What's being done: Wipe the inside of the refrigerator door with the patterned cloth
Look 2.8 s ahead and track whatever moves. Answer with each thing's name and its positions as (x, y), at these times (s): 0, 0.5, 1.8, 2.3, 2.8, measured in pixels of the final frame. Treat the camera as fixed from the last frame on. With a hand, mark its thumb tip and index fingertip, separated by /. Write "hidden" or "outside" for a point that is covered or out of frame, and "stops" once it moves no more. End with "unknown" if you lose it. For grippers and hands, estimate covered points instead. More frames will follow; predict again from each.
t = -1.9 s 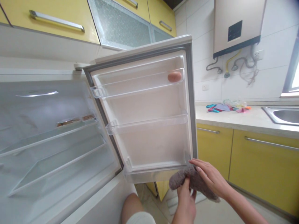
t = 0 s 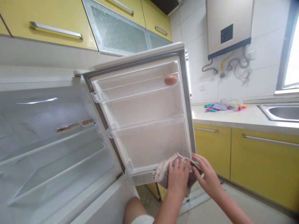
patterned gray-brown cloth: (172, 172) (179, 167) (199, 150) (176, 118) (124, 134)
left hand: (188, 174)/(189, 160) (149, 169)/(146, 166) (125, 161)/(128, 153) (113, 138)/(120, 130) (107, 123)/(110, 118)
right hand: (195, 169)/(191, 159) (173, 179)/(171, 166) (207, 150)/(191, 136) (166, 124)/(179, 113) (120, 147)/(109, 144)

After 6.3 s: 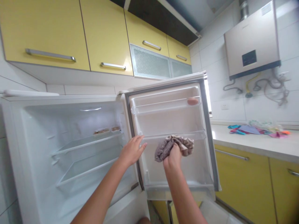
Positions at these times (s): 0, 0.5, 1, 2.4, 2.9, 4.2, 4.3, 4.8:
patterned gray-brown cloth: hidden hidden (149, 142) (176, 123) (150, 124) (175, 130) (169, 131) (148, 133)

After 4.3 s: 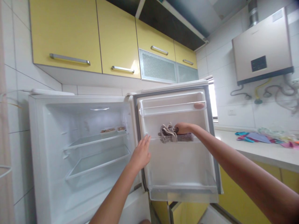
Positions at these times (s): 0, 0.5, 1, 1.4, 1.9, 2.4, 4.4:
patterned gray-brown cloth: (174, 134) (154, 134) (168, 136) (190, 136) (172, 138) (150, 136) hidden
left hand: (148, 152)/(151, 137) (146, 147)/(150, 137) (144, 147)/(148, 138) (142, 149)/(147, 139) (141, 150)/(145, 138) (142, 153)/(146, 138) (148, 150)/(152, 136)
right hand: (176, 135)/(176, 134) (154, 137)/(152, 134) (177, 136)/(171, 137) (200, 134)/(192, 136) (180, 138)/(174, 139) (151, 134)/(150, 133) unknown

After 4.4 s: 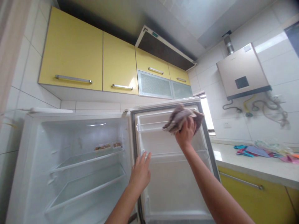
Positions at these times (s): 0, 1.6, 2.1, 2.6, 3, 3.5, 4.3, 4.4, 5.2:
patterned gray-brown cloth: hidden (148, 132) (130, 132) (133, 115) (149, 129) (153, 129) (179, 123) (176, 124) (145, 125)
left hand: (146, 171)/(150, 154) (141, 140)/(138, 131) (123, 130)/(129, 130) (129, 110)/(130, 109) (150, 127)/(146, 120) (159, 126)/(156, 124) (185, 131)/(180, 118) (181, 132)/(177, 118) (146, 123)/(154, 119)

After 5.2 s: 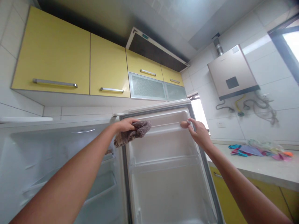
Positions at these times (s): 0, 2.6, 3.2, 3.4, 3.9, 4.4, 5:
patterned gray-brown cloth: (134, 132) (165, 127) (145, 130) (142, 130) (151, 126) (173, 122) (126, 125)
left hand: (135, 129)/(143, 125) (167, 125)/(165, 126) (141, 130)/(148, 129) (137, 130)/(145, 128) (146, 124)/(150, 123) (168, 119)/(170, 118) (123, 127)/(123, 119)

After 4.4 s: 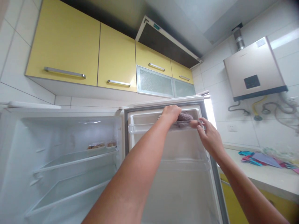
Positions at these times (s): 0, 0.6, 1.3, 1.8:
patterned gray-brown cloth: (181, 119) (130, 119) (168, 134) (148, 132)
left hand: (176, 116)/(178, 115) (127, 120)/(128, 112) (172, 142)/(177, 129) (149, 137)/(157, 129)

